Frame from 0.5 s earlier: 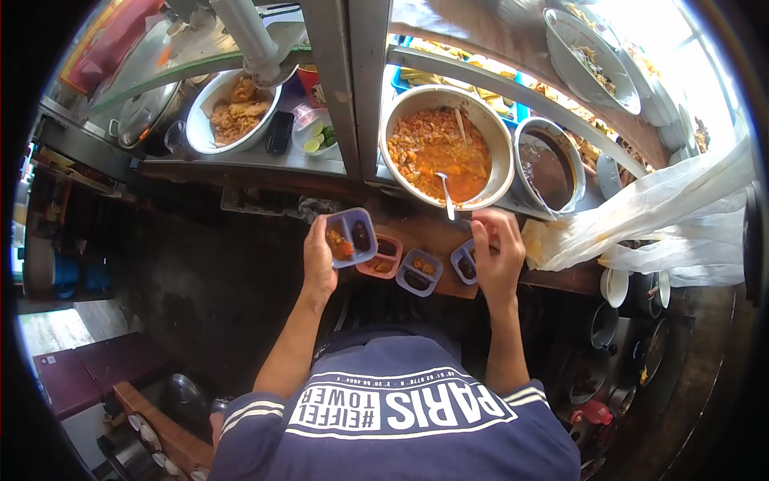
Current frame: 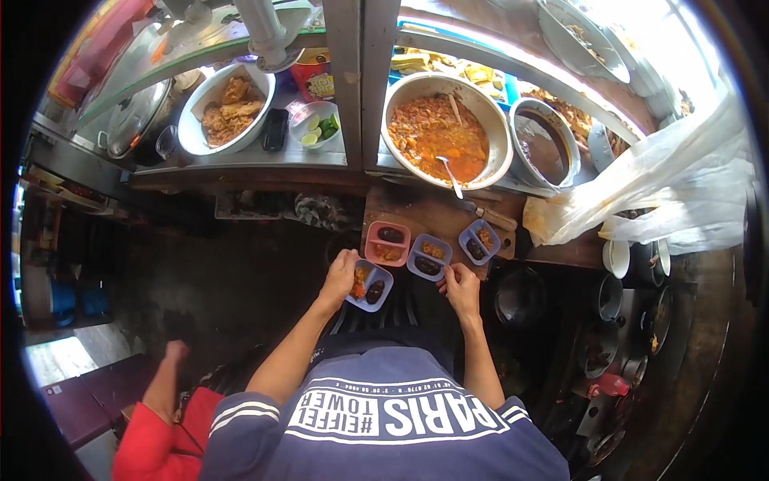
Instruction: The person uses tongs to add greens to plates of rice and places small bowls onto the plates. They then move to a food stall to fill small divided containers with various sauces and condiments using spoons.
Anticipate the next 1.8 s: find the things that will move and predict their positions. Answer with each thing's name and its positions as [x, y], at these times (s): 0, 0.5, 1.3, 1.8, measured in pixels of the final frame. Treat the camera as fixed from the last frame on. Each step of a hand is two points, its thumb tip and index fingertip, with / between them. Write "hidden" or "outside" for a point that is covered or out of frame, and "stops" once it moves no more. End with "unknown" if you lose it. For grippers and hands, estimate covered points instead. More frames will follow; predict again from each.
blue divided container: [369, 285] [381, 290] [323, 362] outside
pink divided container: [387, 243] [390, 242] [283, 331] outside
blue divided container: [429, 257] [435, 242] [367, 268] [226, 425]
left hand: [352, 250]/[359, 262] [373, 256]/[379, 260] [287, 352]/[298, 347] outside
right hand: [448, 266]/[445, 272] [452, 250]/[451, 255] [392, 257]/[400, 261] [230, 417]/[236, 416]

